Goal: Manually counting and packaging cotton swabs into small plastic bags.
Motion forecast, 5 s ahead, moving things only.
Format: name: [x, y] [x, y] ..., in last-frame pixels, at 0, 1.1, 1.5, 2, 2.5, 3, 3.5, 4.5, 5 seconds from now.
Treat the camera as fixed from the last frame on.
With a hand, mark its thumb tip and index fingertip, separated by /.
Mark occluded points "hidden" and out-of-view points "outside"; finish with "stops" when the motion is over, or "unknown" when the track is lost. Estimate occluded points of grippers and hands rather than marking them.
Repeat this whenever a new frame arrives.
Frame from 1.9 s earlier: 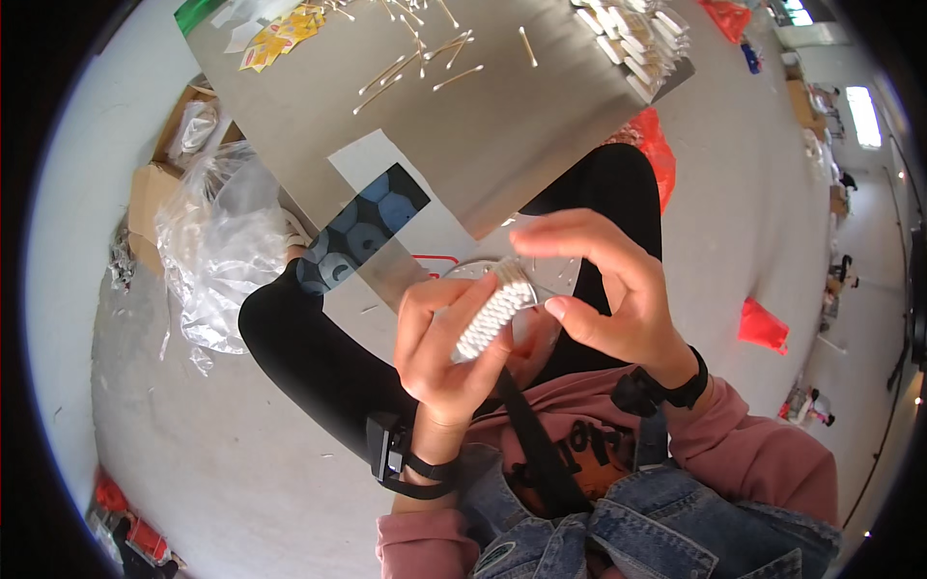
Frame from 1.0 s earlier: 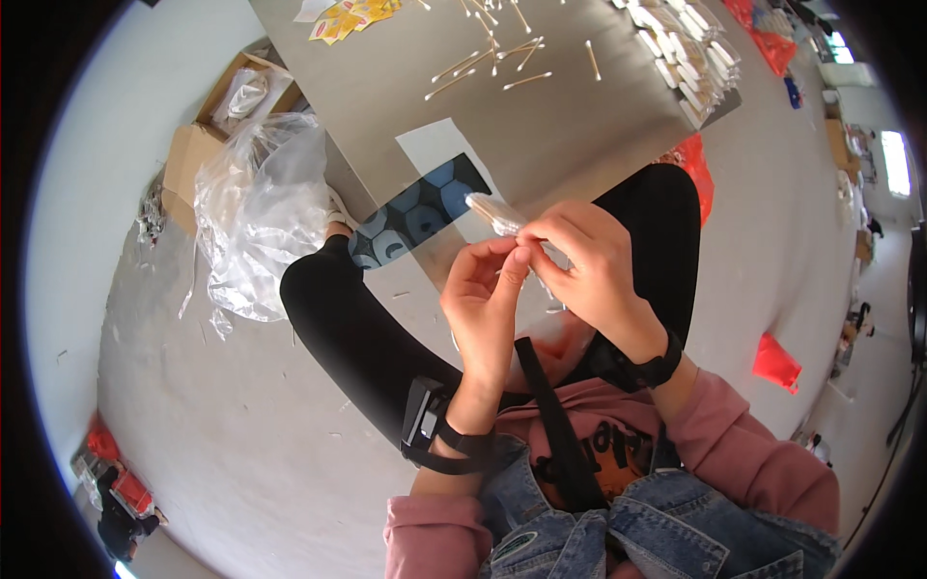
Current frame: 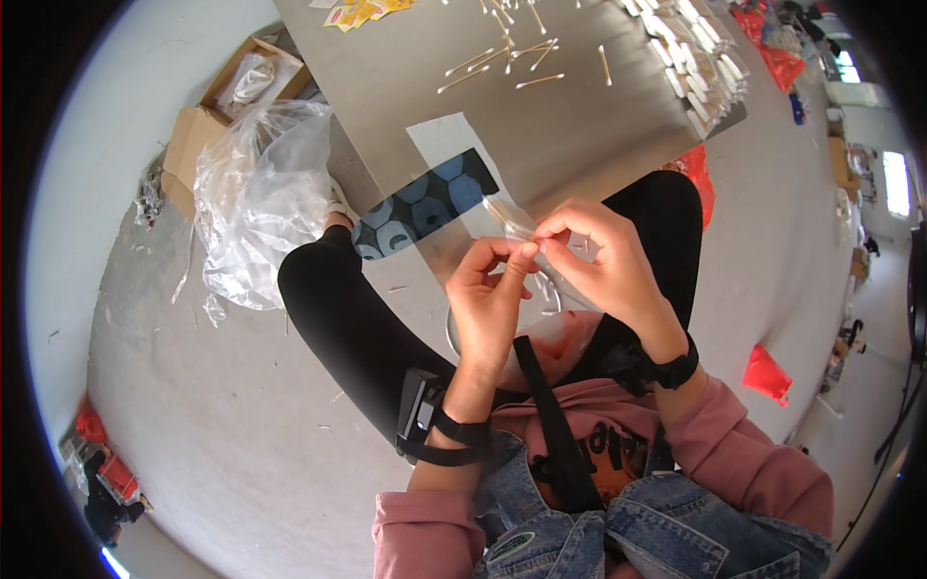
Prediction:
clear plastic bag of cotton swabs with yellow label: [510, 220] [514, 259] [524, 288] [526, 297] [537, 298] [494, 274] [496, 274] [521, 289] [511, 291]
left hand: [526, 243]/[525, 247] [510, 258]/[458, 224] [558, 288]/[482, 292] [562, 296]/[498, 309] [567, 302]/[514, 322] [483, 261]/[429, 259] [442, 257]/[426, 244] [524, 300]/[440, 294] [497, 290]/[425, 282]
right hand: [543, 247]/[547, 236] [576, 236]/[567, 232] [566, 247]/[555, 247] [561, 255]/[550, 253] [558, 265]/[543, 263] [574, 276]/[563, 264] [559, 283]/[566, 265] [585, 272]/[588, 258] [579, 284]/[588, 268]

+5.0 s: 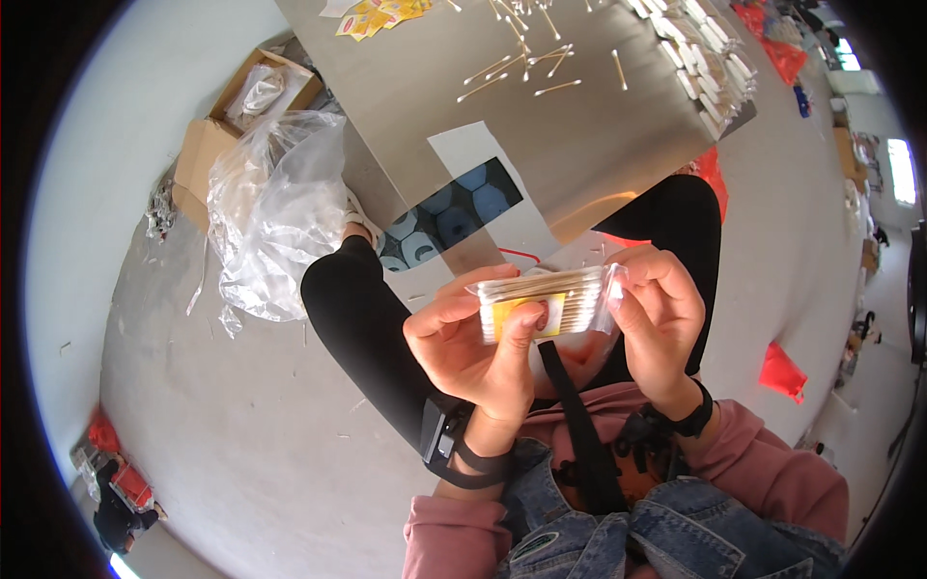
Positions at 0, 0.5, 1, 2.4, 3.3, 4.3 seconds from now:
clear plastic bag of cotton swabs with yellow label: [545, 303] [540, 302] [544, 286] [523, 316] [530, 317] [541, 312]
left hand: [532, 302]/[459, 296] [519, 309]/[447, 299] [534, 294]/[455, 266] [478, 249]/[511, 297] [486, 254]/[490, 307] [499, 260]/[502, 306]
right hand: [609, 293]/[618, 277] [601, 301]/[610, 281] [607, 281]/[609, 271] [566, 316]/[571, 307] [575, 313]/[574, 304] [570, 307]/[575, 295]

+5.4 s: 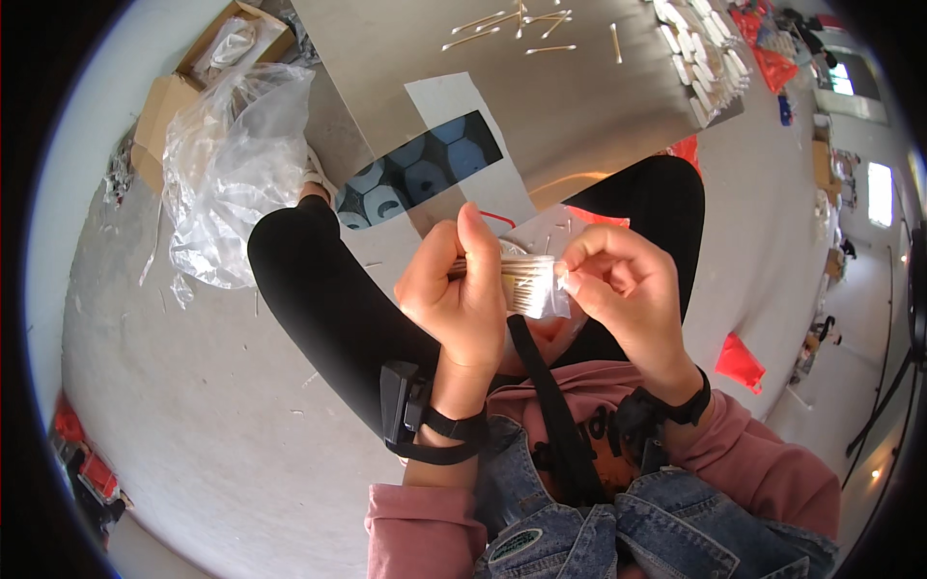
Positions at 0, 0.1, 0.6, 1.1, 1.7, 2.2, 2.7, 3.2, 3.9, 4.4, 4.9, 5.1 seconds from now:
clear plastic bag of cotton swabs with yellow label: [514, 285] [516, 287] [520, 287] [529, 288] [522, 289] [527, 288] [522, 289] [519, 285] [519, 282] [496, 277] [488, 278] [485, 278]
wooden cotton swab: hidden hidden hidden hidden hidden hidden hidden [561, 272] [537, 265] [626, 259] hidden hidden
left hand: [464, 208]/[478, 255] [468, 203]/[486, 248] [474, 207]/[488, 252] [496, 212]/[488, 266] [473, 208]/[492, 252] [483, 215]/[487, 262] [479, 210]/[488, 255] [450, 206]/[491, 256] [454, 205]/[488, 250] [415, 205]/[460, 247] unknown
right hand: [563, 277]/[564, 267] [566, 279]/[570, 267] [563, 282]/[574, 270] [568, 283]/[581, 269] [569, 287]/[583, 275] [562, 285]/[576, 272] [561, 287]/[579, 272] [577, 284]/[594, 268] [571, 274]/[582, 265] [648, 266]/[659, 255] [752, 215]/[757, 202] [696, 120]/[703, 104]

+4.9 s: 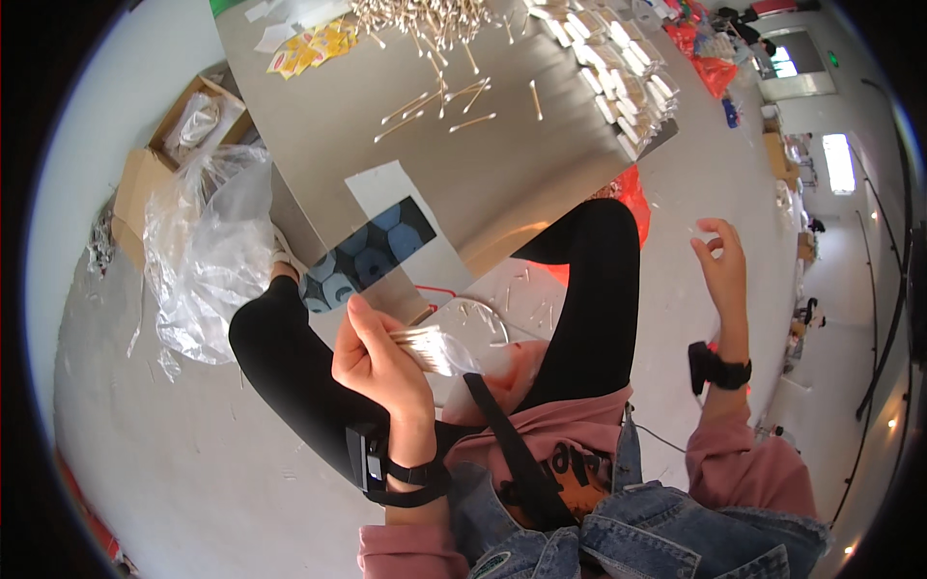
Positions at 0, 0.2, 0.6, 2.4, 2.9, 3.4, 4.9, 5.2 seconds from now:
wooden cotton swab: [536, 100] [536, 100] [529, 121] [479, 337] [481, 338] [496, 339] [461, 341] [453, 339]
right hand: [689, 237]/[692, 224] [624, 158]/[629, 140] [524, 126]/[527, 124] [523, 323]/[514, 317] [525, 323]/[517, 320] [533, 328]/[530, 328] [497, 334]/[496, 327] [491, 331]/[489, 320]

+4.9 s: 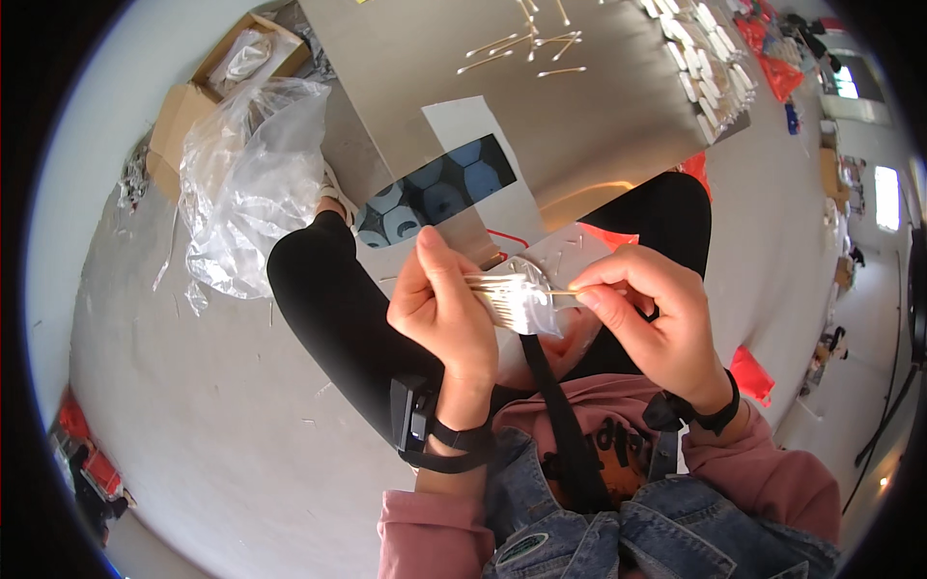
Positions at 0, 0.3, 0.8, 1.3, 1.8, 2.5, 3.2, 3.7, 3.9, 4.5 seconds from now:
clear plastic bag of cotton swabs with yellow label: [504, 301] [514, 299] [512, 298] [519, 301] [518, 301] [516, 298] [523, 188] [528, 196] [536, 183] [532, 197]
wooden cotton swab: [566, 292] [561, 287] [562, 291] [538, 278] hidden hidden hidden hidden hidden hidden
left hand: [417, 230]/[467, 278] [442, 226]/[482, 270] [438, 224]/[482, 269] [458, 226]/[489, 263] [450, 220]/[493, 267] [443, 227]/[485, 266] [527, 203]/[500, 160] [528, 202]/[529, 175] [525, 196]/[531, 176] [515, 206]/[521, 190]
right hand: [586, 292]/[586, 283] [579, 288]/[579, 275] [596, 295]/[582, 277] [561, 290]/[566, 276] [562, 288]/[559, 274] [543, 303]/[557, 261] [565, 182]/[555, 169] [547, 189]/[547, 179] [555, 183]/[556, 179] [559, 191]/[557, 188]

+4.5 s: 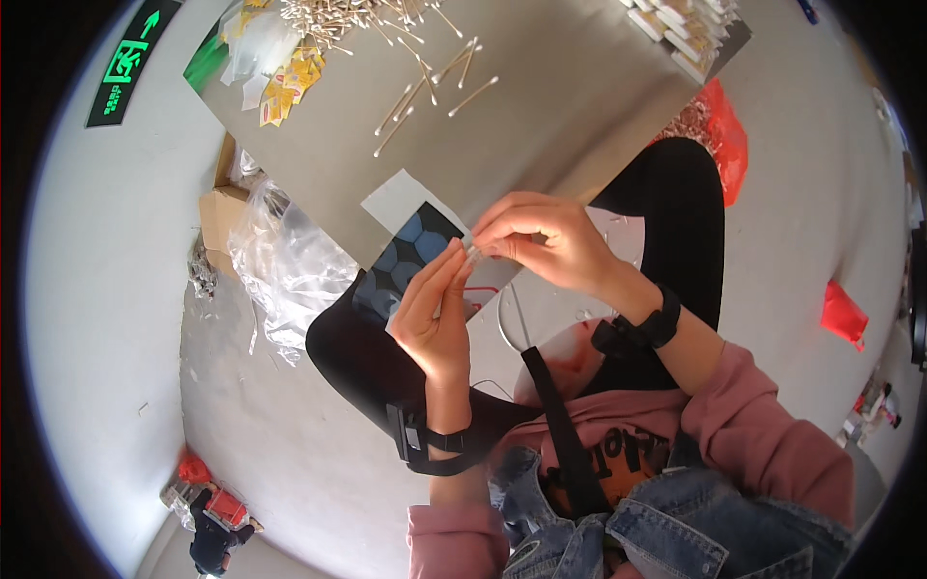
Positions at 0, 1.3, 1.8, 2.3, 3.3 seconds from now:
clear plastic bag of cotton swabs with yellow label: [469, 252] [511, 348] [508, 329] [502, 364] [494, 368]
left hand: [462, 261]/[459, 247] [479, 298]/[500, 307] [462, 286]/[482, 295] [471, 299]/[492, 307] [465, 292]/[488, 301]
right hand: [491, 239]/[488, 236] [500, 296]/[500, 299] [486, 400]/[443, 315] [467, 404]/[446, 387] [472, 396]/[436, 380]

